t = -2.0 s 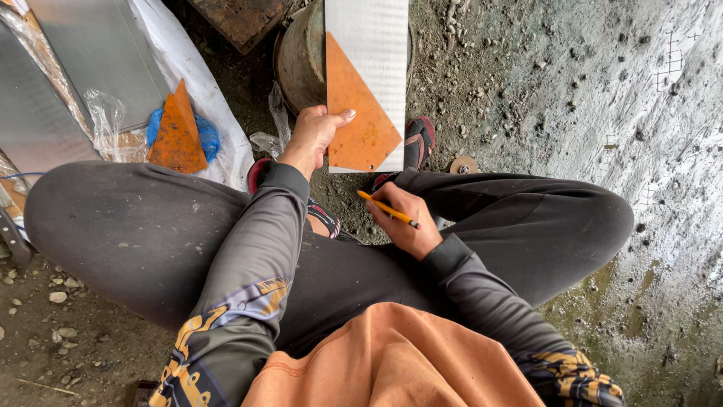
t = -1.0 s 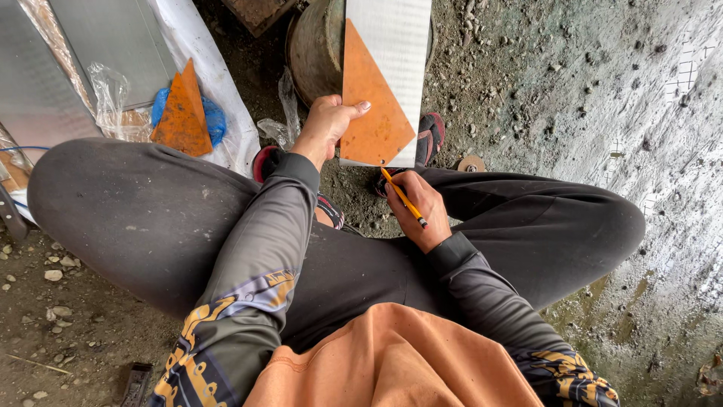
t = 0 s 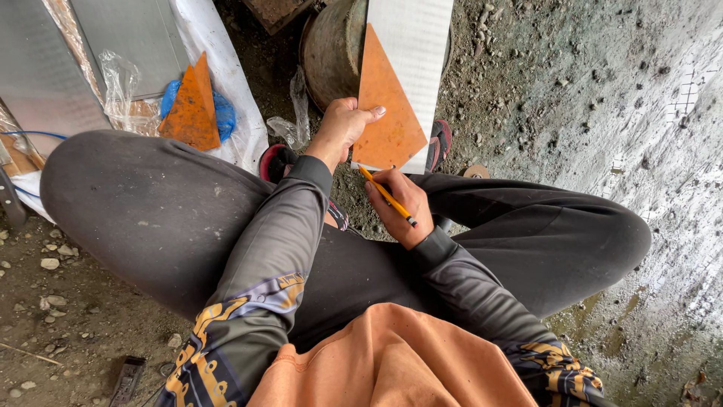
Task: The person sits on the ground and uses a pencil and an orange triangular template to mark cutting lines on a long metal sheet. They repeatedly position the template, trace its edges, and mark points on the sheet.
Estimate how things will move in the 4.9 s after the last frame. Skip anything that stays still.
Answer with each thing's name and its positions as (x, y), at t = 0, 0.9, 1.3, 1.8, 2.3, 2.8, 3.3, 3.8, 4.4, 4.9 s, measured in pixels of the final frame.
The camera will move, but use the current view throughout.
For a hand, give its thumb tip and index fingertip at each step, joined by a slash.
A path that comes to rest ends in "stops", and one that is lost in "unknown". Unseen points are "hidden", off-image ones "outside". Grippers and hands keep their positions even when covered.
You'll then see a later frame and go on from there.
yellow pencil: (389, 197) (381, 192) (382, 191) (393, 189) (463, 202) (431, 142) (395, 151) (392, 155) (453, 133) (424, 133)
wide orange template: (386, 113) (385, 116) (386, 113) (384, 111) (379, 115) (349, 100) (395, 36) (353, 29) (418, 78) (407, 76)
long metal sheet: (408, 51) (405, 49) (407, 51) (404, 49) (400, 47) outside (413, 6) (413, 20) (427, 26) (420, 29)
left hand: (381, 108)/(378, 112) (381, 109)/(377, 114) (381, 106)/(377, 112) (380, 107)/(375, 113) (377, 103)/(370, 109) (344, 87)/(341, 88) (389, 57)/(375, 49) (350, 48)/(340, 68) (396, 101)/(437, 92) (361, 113)/(345, 113)
right hand: (368, 188)/(377, 182) (362, 183)/(371, 180) (363, 183)/(370, 178) (375, 180)/(387, 179) (442, 192)/(453, 200) (417, 148)/(406, 149) (390, 154)/(375, 148) (375, 174)/(378, 174) (442, 137)/(431, 147) (419, 137)/(416, 156)

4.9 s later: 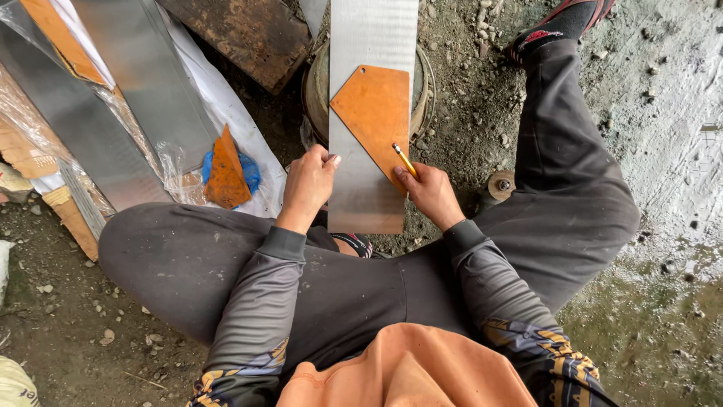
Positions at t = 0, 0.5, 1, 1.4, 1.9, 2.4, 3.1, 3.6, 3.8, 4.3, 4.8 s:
wide orange template: (375, 115) (371, 121) (376, 101) stops
left hand: (338, 159)/(328, 161) (391, 189)/(361, 134) (392, 168)/(371, 121) stops
right hand: (398, 168)/(405, 184) (393, 175)/(398, 192) (399, 157)/(402, 173) (398, 162)/(402, 173) (397, 163)/(400, 174) (397, 162)/(402, 174) (396, 162)/(400, 175) (397, 162)/(399, 171) stops

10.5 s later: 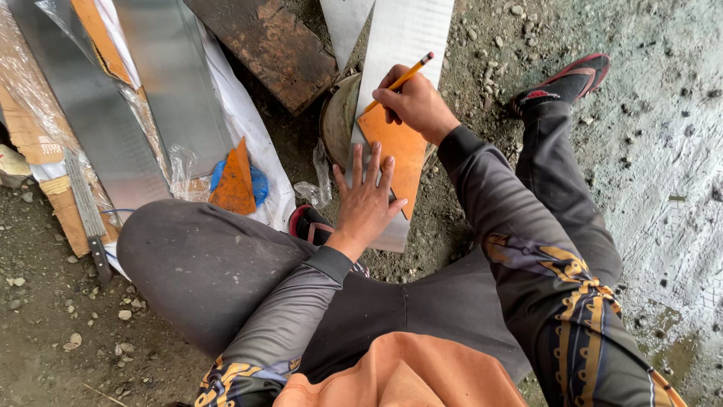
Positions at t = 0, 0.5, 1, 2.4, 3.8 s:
yellow pencil: (398, 83) (383, 69) (392, 53) (400, 58) (481, 148)
right hand: (375, 94)/(381, 96) (365, 87)/(372, 92) (383, 72)/(391, 74) (384, 77)/(393, 75) (467, 152)/(471, 172)

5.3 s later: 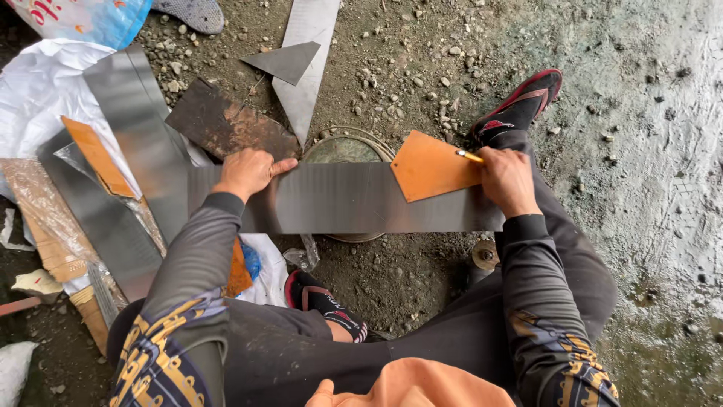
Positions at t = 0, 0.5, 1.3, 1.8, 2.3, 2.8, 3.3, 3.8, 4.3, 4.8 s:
yellow pencil: (472, 157) (553, 135) (478, 177) (446, 193) (498, 173) (462, 180) (465, 204) (289, 251) (284, 251) (292, 234)
wide orange template: (435, 166) (499, 106) (427, 181) (409, 226) (450, 163) (411, 194) (410, 211) (295, 280) (288, 277) (272, 243)
long metal sheet: (345, 197) (360, 186) (374, 153) (371, 153) (351, 162) (354, 150) stops
narrow orange template: (238, 266) (238, 266) (238, 266) (238, 266) (238, 266) (238, 266) (241, 250) (178, 268) (158, 295) (162, 294)
rust-spotted orange template: (236, 277) (236, 277) (236, 277) (236, 277) (236, 277) (236, 277) (225, 269) (210, 260) (189, 280) (193, 287)
blue plastic bag: (250, 261) (250, 261) (250, 261) (250, 261) (250, 261) (250, 261) (250, 261) (227, 261) (219, 250) (219, 250)
left hand: (295, 164)/(263, 178) (288, 194)/(269, 216) (337, 201)/(336, 219) (356, 246)/(354, 259) (360, 243)/(363, 253) (250, 218)/(239, 214) (249, 224)/(244, 221) (197, 221)/(186, 223) (175, 242)/(165, 237) (172, 246)/(164, 243)
right hand: (484, 165)/(481, 161) (548, 130)/(546, 140) (469, 179)/(471, 184) (449, 198)/(447, 193) (487, 174)/(480, 183) (449, 180)/(454, 188) (450, 201)/(455, 211) (304, 247)/(308, 245) (306, 253)/(304, 246) (303, 234)/(290, 225)

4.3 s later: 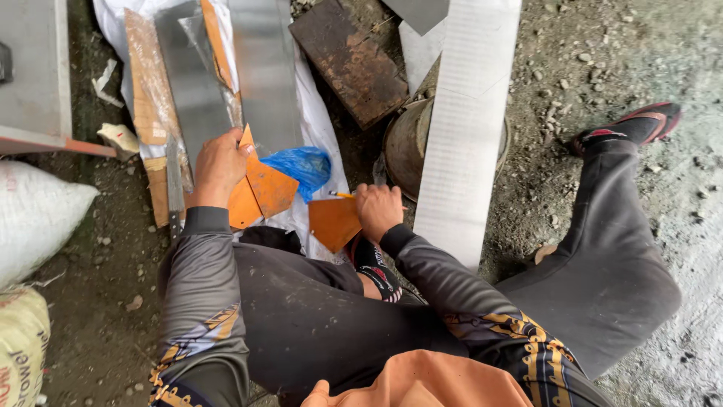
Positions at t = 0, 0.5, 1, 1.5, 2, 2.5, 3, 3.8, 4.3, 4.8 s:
yellow pencil: (346, 196) (378, 180) (487, 204) (551, 220) (484, 201) (460, 201) (467, 201) (464, 198) (463, 190) (469, 190)
wide orange template: (334, 222) (346, 183) stops
long metal sheet: (468, 122) (468, 122) (468, 122) (461, 103) (464, 99) (467, 93) (471, 101) (471, 119) (470, 114) (475, 111)
narrow orange template: (244, 190) (249, 190) (438, 193) (526, 199) (452, 194) (432, 201) (431, 195) (435, 196) (438, 189) (439, 188)
left hand: (252, 147)/(242, 139) (248, 150)/(240, 144) (405, 163)/(407, 155) (417, 191)/(408, 187) (416, 199)/(407, 212) (422, 214)/(414, 203) outside/(492, 399) (417, 213)/(405, 205) (426, 208)/(421, 198) (422, 212)/(422, 193)
right hand: (365, 205)/(366, 198) (388, 184)/(380, 170) (460, 208)/(457, 204) (522, 218)/(516, 213) (471, 200)/(476, 201) (444, 216)/(471, 198) (450, 212)/(476, 193) (449, 218)/(472, 201) (449, 209)/(473, 194) (453, 205)/(476, 192)

